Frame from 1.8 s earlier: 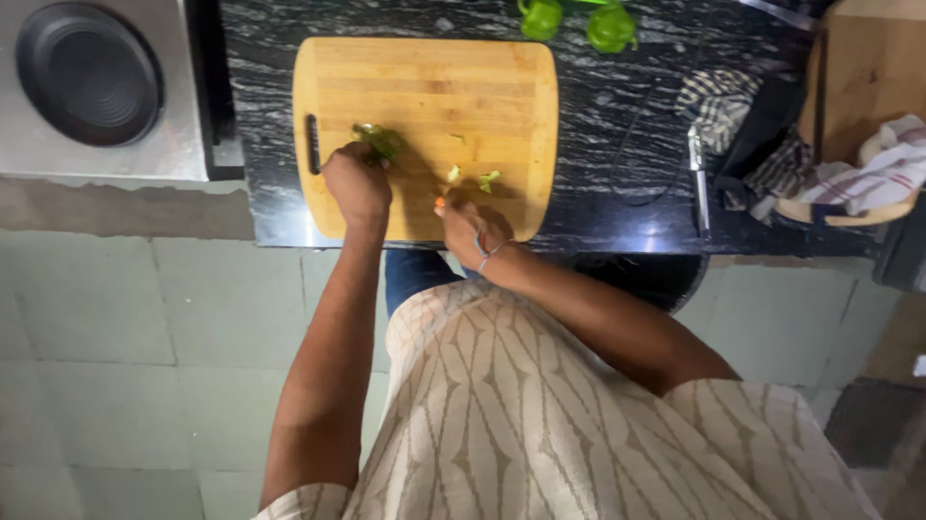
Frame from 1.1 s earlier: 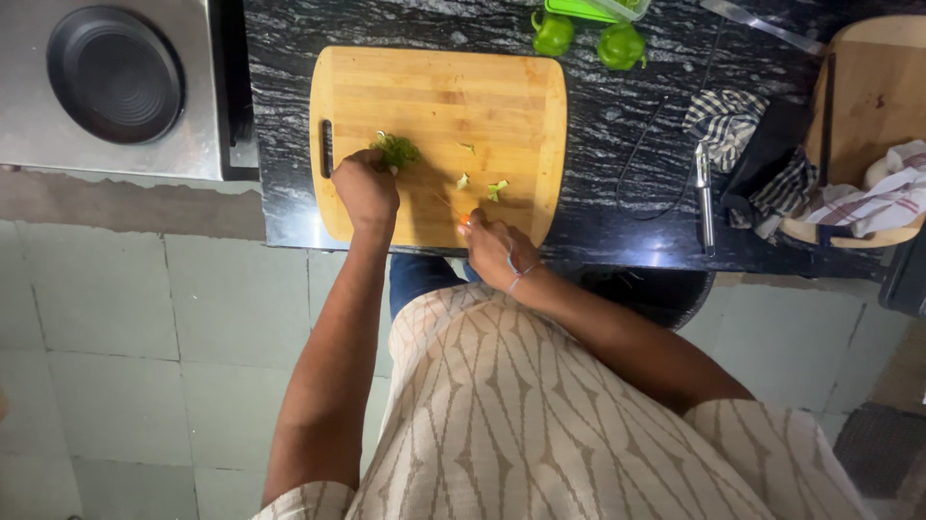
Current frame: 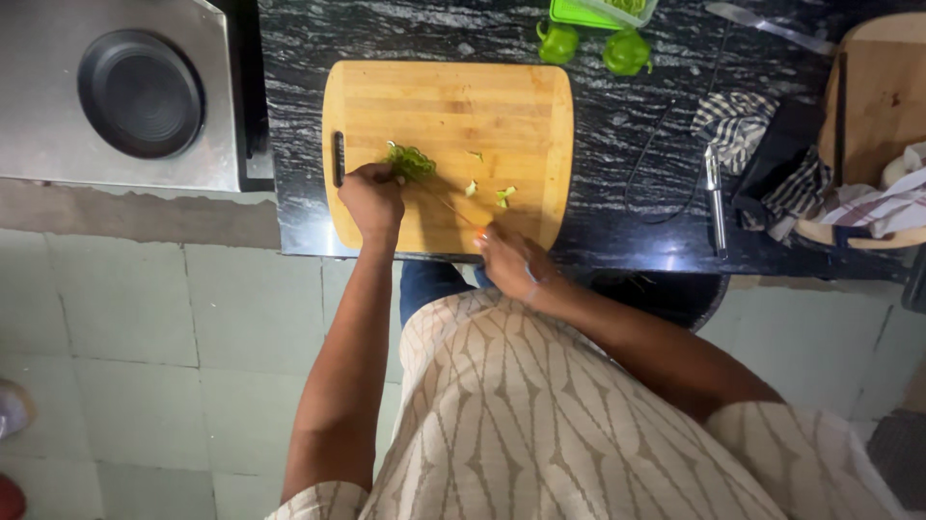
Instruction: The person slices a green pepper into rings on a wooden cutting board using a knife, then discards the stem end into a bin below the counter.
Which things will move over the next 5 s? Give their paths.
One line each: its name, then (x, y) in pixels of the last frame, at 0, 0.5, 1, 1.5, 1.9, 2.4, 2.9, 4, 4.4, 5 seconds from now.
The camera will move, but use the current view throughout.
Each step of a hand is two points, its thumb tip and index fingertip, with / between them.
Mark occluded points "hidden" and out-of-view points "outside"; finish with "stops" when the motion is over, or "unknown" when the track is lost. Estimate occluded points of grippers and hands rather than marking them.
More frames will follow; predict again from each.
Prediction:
orange-handled knife: (463, 217) (442, 207) (483, 220) (450, 212) (447, 212) (463, 218) (456, 216) (475, 227) (451, 213) (468, 221)
right hand: (479, 246)/(488, 239) (461, 234)/(470, 231) (503, 253)/(508, 246) (466, 237)/(479, 234) (464, 239)/(475, 237) (481, 252)/(484, 256) (472, 241)/(484, 236) (493, 256)/(504, 250) (467, 239)/(480, 237) (486, 249)/(492, 243)

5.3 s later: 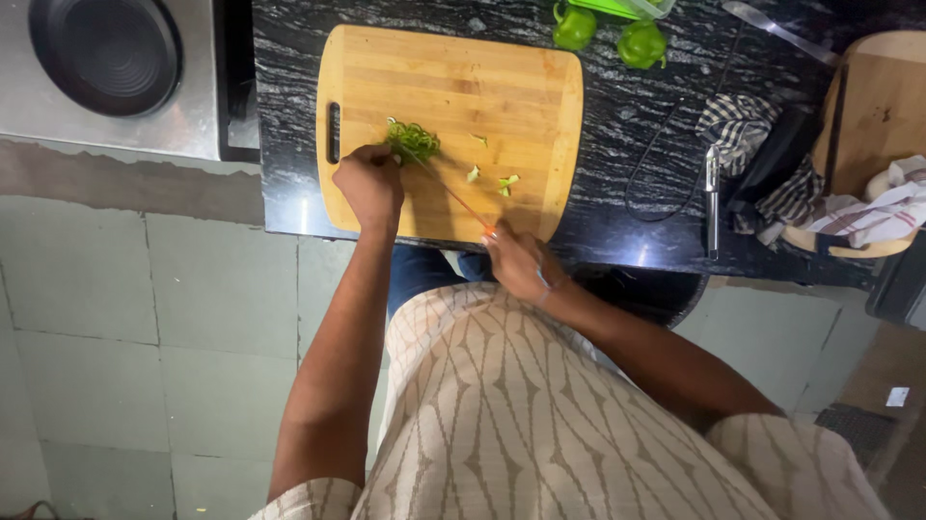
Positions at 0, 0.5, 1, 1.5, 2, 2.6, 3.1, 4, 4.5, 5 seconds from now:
orange-handled knife: (469, 211) (448, 201) (444, 202) (441, 198) (467, 215) (461, 213) (450, 211) stops
left hand: (390, 157)/(385, 146) (390, 156)/(385, 146) (388, 161)/(385, 153) (388, 162)/(385, 151) (389, 160)/(382, 151) (389, 162)/(388, 163) stops
right hand: (488, 242)/(499, 232) (465, 228)/(474, 227) (458, 229)/(469, 229) (465, 241)/(469, 227) (480, 242)/(491, 238) (476, 241)/(490, 235) (466, 239)/(476, 236) stops

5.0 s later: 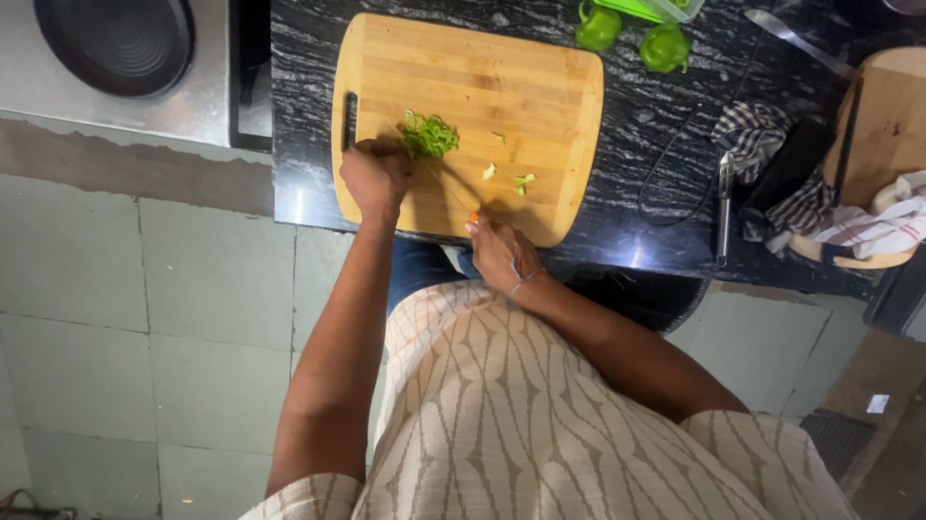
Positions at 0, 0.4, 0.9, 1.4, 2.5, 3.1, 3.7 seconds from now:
orange-handled knife: (456, 201) (456, 199) (455, 200) (458, 207) (504, 218) (477, 208) (505, 210)
left hand: (400, 156)/(401, 152) (401, 156)/(400, 150) (403, 156)/(402, 153) (401, 158)/(400, 155) (398, 153)/(398, 146) (408, 150)/(404, 142) (361, 132)/(368, 127)
right hand: (471, 229)/(480, 231) (472, 228)/(479, 228) (469, 226)/(479, 224) (476, 236)/(483, 231) (517, 255)/(531, 250) (509, 243)/(510, 221) (436, 163)/(434, 130)

